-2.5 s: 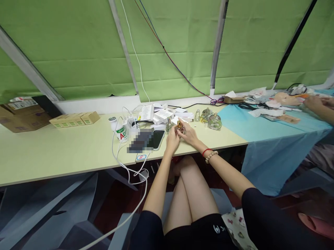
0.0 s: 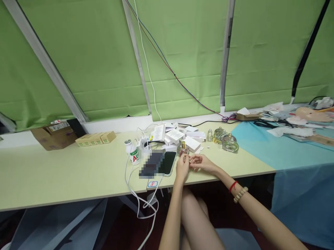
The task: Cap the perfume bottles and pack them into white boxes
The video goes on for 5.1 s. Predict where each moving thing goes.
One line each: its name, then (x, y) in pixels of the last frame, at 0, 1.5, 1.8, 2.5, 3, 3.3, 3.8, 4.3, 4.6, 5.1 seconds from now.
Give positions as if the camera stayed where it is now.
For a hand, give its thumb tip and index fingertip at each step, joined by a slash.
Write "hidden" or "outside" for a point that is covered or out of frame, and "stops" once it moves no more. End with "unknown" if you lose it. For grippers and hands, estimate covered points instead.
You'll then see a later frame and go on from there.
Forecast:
clear glass perfume bottle: hidden (232, 148) (213, 151) (202, 151) stops
small silver spray nozzle: (209, 147) (209, 147) (209, 147) (209, 147) (207, 144) (207, 143) (201, 139) (201, 143) stops
right hand: (190, 166)/(190, 162) (233, 151)/(233, 145) (216, 154)/(212, 150) (212, 129)/(209, 127) (205, 140)/(206, 142) (209, 144)/(206, 144) (202, 137)/(198, 139) (202, 145)/(200, 144) stops

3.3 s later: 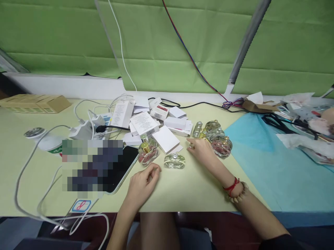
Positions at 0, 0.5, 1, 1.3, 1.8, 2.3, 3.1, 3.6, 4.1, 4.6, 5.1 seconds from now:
small silver spray nozzle: (188, 144) (180, 143) (175, 153) (175, 154) (175, 154) (174, 156) (175, 154) (175, 154) (172, 159) stops
left hand: (158, 170)/(158, 174) (158, 171)/(159, 175) (158, 172)/(159, 176) (158, 172)/(159, 176) (158, 172)/(159, 175) (158, 172)/(159, 175) (159, 172)/(159, 175) (146, 173)/(163, 165) (155, 175)/(157, 164) (176, 172)/(171, 157) (169, 170)/(169, 157)
right hand: (191, 147)/(188, 145) (180, 143)/(175, 141) (175, 158)/(174, 154) (176, 158)/(174, 154) (176, 158)/(175, 155) (179, 150)/(175, 141) (175, 155)/(173, 152) (175, 155)/(172, 152) (172, 159)/(169, 156) (178, 148)/(173, 145) (196, 134)/(200, 142)

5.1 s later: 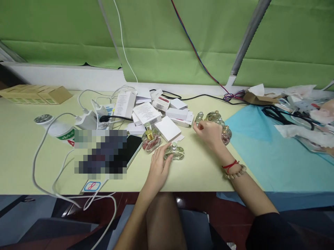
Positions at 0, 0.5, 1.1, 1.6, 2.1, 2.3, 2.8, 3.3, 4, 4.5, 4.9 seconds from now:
clear glass perfume bottle: (174, 153) (174, 153) (172, 152) (179, 156) (178, 156) (178, 156) (179, 156) (174, 153) (160, 148) stops
silver perfume cap: hidden hidden hidden (182, 136) (180, 150) (180, 150) (179, 148) (175, 143) (158, 141) stops
small silver spray nozzle: (174, 145) (174, 145) (172, 145) (180, 150) hidden hidden hidden hidden hidden hidden hidden
left hand: (171, 156)/(170, 145) (172, 156)/(171, 145) (172, 155)/(167, 149) (177, 160)/(177, 149) (177, 160)/(176, 148) (177, 160)/(177, 149) (177, 160)/(176, 149) (172, 155)/(169, 146) (169, 159)/(171, 156) (176, 163)/(178, 162) (176, 162)/(177, 162)
right hand: (197, 124)/(200, 132) (184, 127)/(189, 139) (182, 141)/(189, 146) (185, 137)/(179, 130) (183, 155)/(177, 149) (183, 156)/(180, 152) (181, 157)/(180, 153) (173, 150)/(169, 143) (178, 135)/(177, 127) (177, 142)/(173, 130) (175, 146)/(171, 133)

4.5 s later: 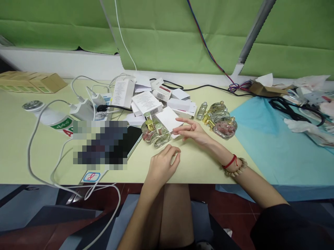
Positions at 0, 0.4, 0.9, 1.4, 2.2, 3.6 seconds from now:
right hand: (178, 133)/(174, 120) (176, 137)/(173, 124) (178, 129)/(175, 122) (180, 125)/(181, 120) (182, 123)/(180, 121) (198, 124)/(195, 123)

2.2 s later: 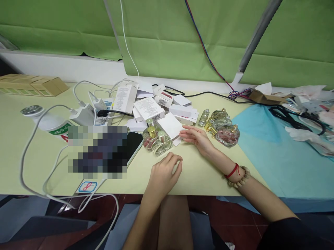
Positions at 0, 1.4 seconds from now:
right hand: (186, 130)/(182, 127) (202, 132)/(198, 130)

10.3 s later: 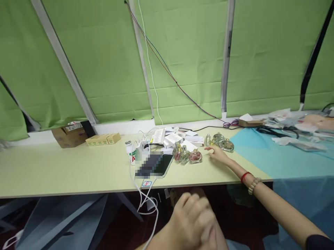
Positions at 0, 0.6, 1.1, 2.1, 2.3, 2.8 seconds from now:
left hand: (210, 213)/(212, 204) (197, 159)/(192, 154) (199, 161)/(196, 158) (197, 161)/(196, 158) (197, 160)/(195, 158) (196, 160)/(195, 155)
right hand: (211, 155)/(204, 151) (222, 152)/(218, 150) (218, 152)/(217, 149) (212, 156)/(211, 159) (209, 156)/(207, 158) (202, 152)/(200, 149)

